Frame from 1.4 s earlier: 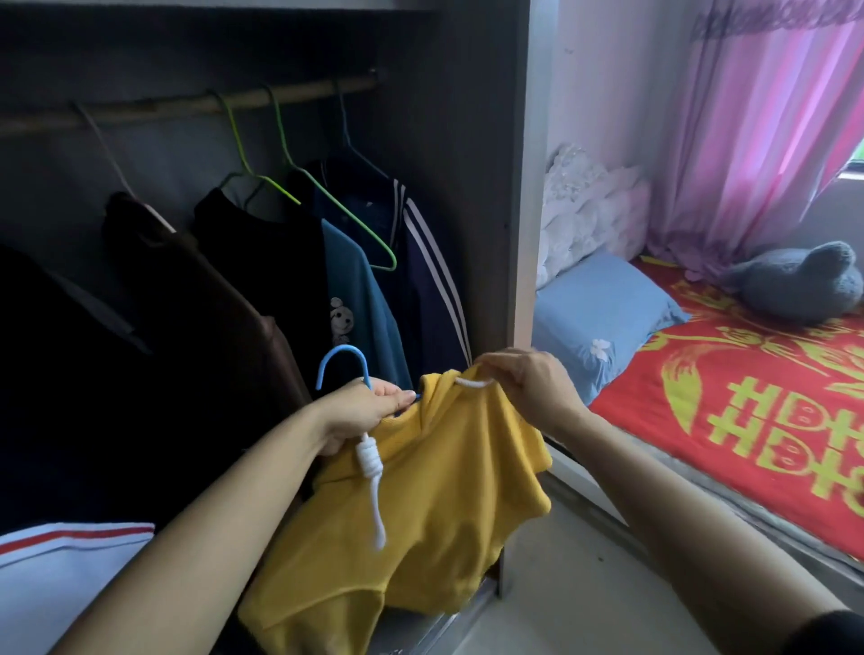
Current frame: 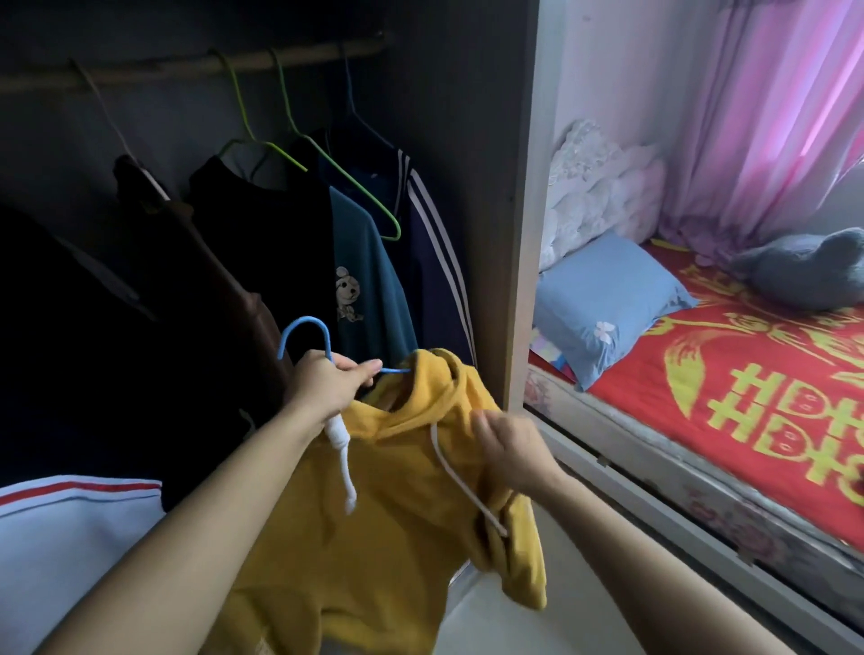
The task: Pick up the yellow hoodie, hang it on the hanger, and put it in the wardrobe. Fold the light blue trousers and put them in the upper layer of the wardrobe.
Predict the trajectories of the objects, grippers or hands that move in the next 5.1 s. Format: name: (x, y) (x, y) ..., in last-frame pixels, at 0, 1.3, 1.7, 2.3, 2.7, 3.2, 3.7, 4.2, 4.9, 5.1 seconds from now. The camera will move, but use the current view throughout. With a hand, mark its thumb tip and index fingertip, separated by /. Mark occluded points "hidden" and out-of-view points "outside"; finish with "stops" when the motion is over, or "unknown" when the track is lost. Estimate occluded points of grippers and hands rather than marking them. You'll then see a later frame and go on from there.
yellow hoodie: (385, 513) (467, 469) (394, 481) (154, 352) (149, 364) (181, 370) (181, 370) hidden hidden hidden
blue hanger: (328, 354) (399, 281) (277, 322) outside outside outside hidden hidden hidden hidden
left hand: (382, 359)/(372, 384) (355, 321)/(338, 319) (240, 296)/(222, 253) outside (8, 296)/outside (176, 370)/(148, 331) (587, 455)/(567, 397) outside outside outside
right hand: (473, 407)/(482, 443) (468, 307)/(472, 321) (378, 352)/(379, 368) (81, 172)/(87, 193) (85, 218)/(81, 230) (296, 386)/(311, 338) (699, 504)/(737, 452) outside outside outside

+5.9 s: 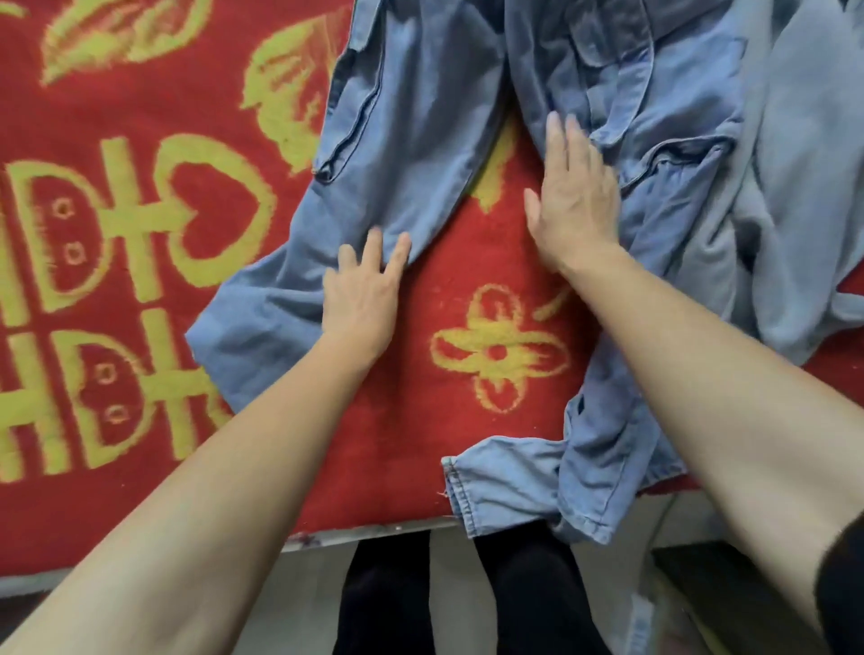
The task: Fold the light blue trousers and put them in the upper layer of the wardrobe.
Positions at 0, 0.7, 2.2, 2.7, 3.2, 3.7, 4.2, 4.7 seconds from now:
light blue cargo trousers: (499, 149) (434, 256) (361, 370) (283, 554) hidden hidden hidden hidden
left hand: (372, 289)/(399, 236) (335, 178)/(290, 160) (317, 372)/(314, 342) (143, 547)/(151, 486) unknown
right hand: (538, 186)/(567, 110) (457, 385)/(447, 390) (389, 231)/(424, 149) (366, 375)/(401, 372) unknown

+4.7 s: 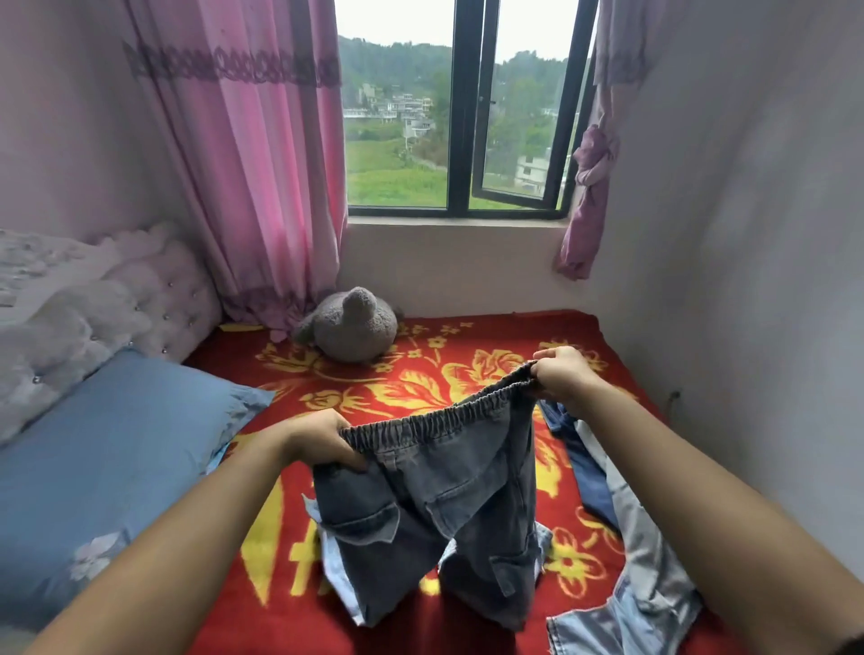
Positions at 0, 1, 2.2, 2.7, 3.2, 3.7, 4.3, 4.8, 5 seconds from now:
light blue cargo trousers: (439, 506) (442, 532) (446, 287) (452, 281) (444, 475) (445, 517) (452, 560) (450, 534) (440, 513)
left hand: (367, 473)/(352, 468) (367, 422)/(356, 443) (372, 153)/(380, 135) (356, 211)/(367, 207) (374, 575)/(381, 571) outside outside (505, 645)/(500, 637) (446, 625)/(446, 609)
right hand: (539, 377)/(525, 373) (568, 426)/(561, 413) (555, 162)/(546, 150) (566, 211)/(549, 207) (544, 592)/(526, 575) outside (528, 572)/(540, 579) (514, 548)/(510, 556) (485, 514)/(480, 518)

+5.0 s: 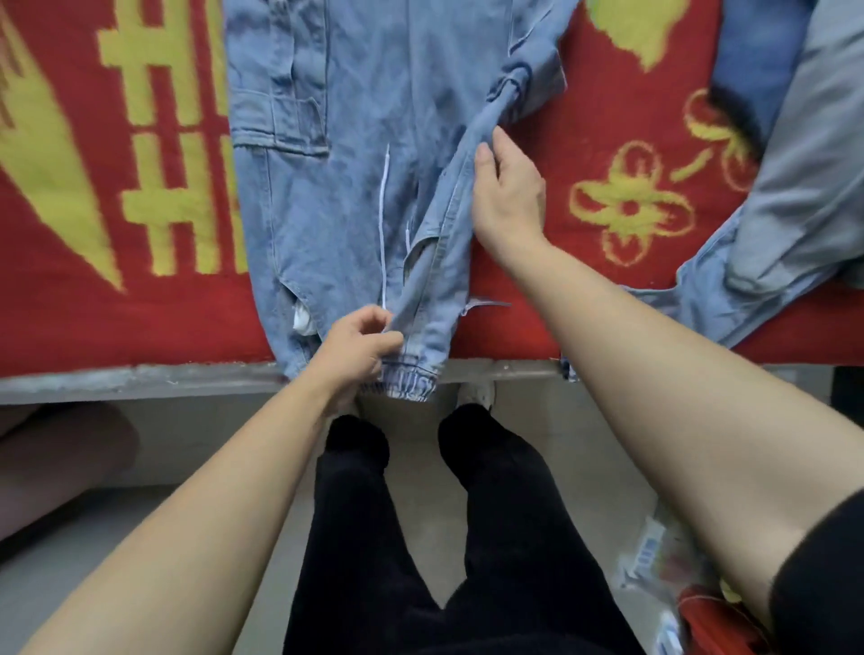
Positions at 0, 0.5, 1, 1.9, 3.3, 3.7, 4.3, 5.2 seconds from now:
light blue cargo trousers: (378, 149) (324, 189) (311, 99) (344, 20) (328, 38) (315, 44) (305, 123) (286, 267)
left hand: (397, 349)/(394, 338) (271, 365)/(274, 355) (243, 240)/(238, 233) outside outside (195, 101)/(217, 132) (300, 348)/(278, 329) (238, 458)/(229, 448)
right hand: (488, 148)/(475, 152) (268, 240)/(262, 197) (320, 136)/(327, 111) outside (263, 20)/outside (343, 131)/(390, 87) (349, 354)/(377, 355) (368, 476)/(396, 453)

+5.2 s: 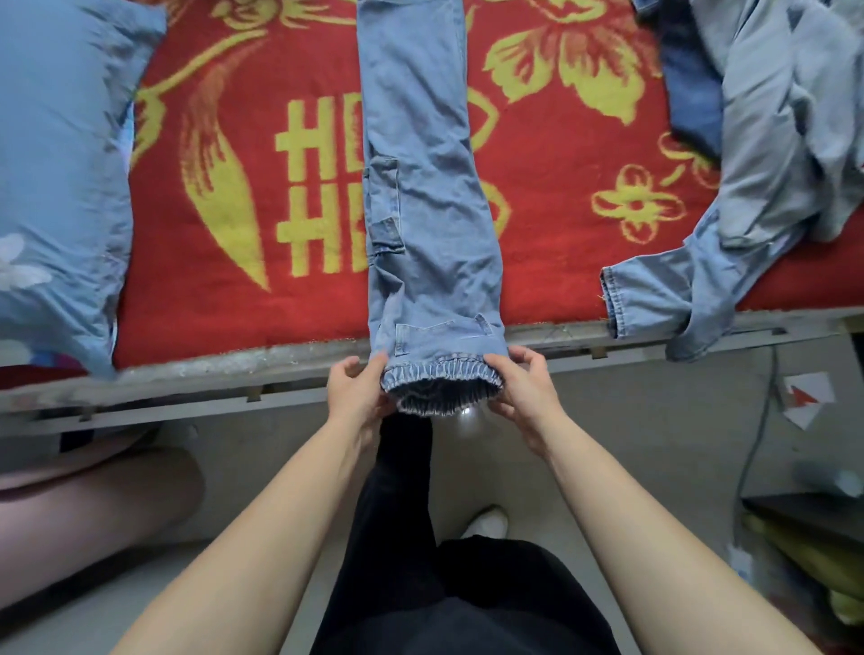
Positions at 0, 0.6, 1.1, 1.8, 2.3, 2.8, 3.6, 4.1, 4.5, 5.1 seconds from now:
light blue cargo trousers: (432, 203) (418, 187) (415, 181) (418, 181) (407, 183) (416, 166) (423, 179) (427, 183) (417, 133) (423, 199)
left hand: (384, 353)/(370, 358) (402, 232)/(382, 240) (385, 210)/(369, 202) (383, 298)/(406, 266) (352, 310)/(377, 292) (359, 192)/(362, 188) (366, 144)/(356, 143) (386, 86)/(381, 87) (366, 97)/(379, 81) (374, 170)/(384, 156)
right hand: (484, 356)/(499, 351) (450, 208)/(467, 238) (446, 220)/(463, 205) (455, 301)/(433, 263) (448, 311)/(431, 293) (450, 180)/(453, 163) (459, 113)/(474, 112) (462, 87)/(454, 81) (461, 67)/(455, 63) (454, 165)/(451, 159)

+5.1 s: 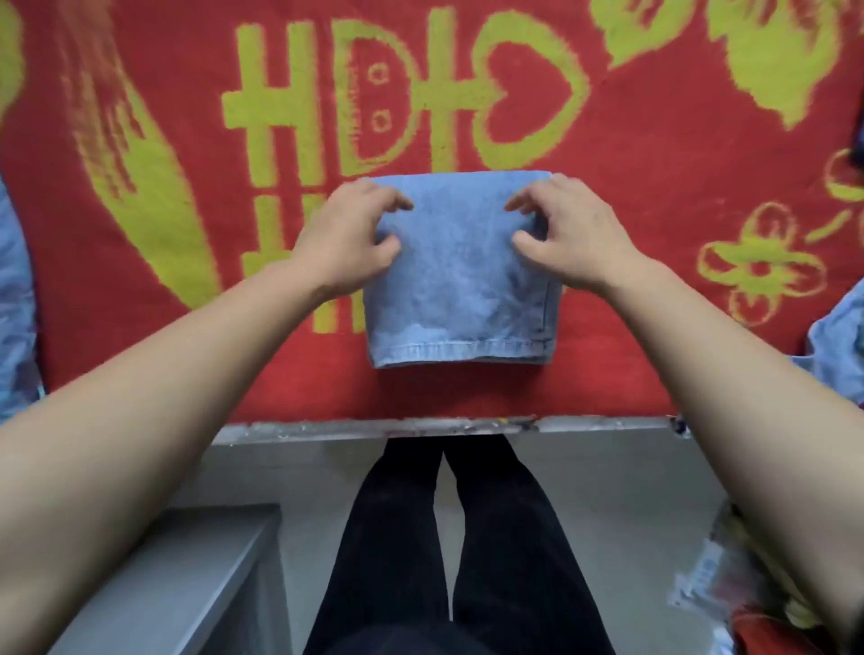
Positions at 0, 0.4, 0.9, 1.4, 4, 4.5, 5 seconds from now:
light blue cargo trousers: (462, 270) (462, 281) (462, 277) (441, 344) hidden hidden hidden
left hand: (391, 233)/(406, 201) (444, 252)/(400, 199) (447, 255)/(440, 170) (394, 305)/(415, 243) unknown
right hand: (519, 237)/(513, 208) (491, 241)/(519, 186) (487, 250)/(493, 189) (498, 299)/(475, 225) unknown

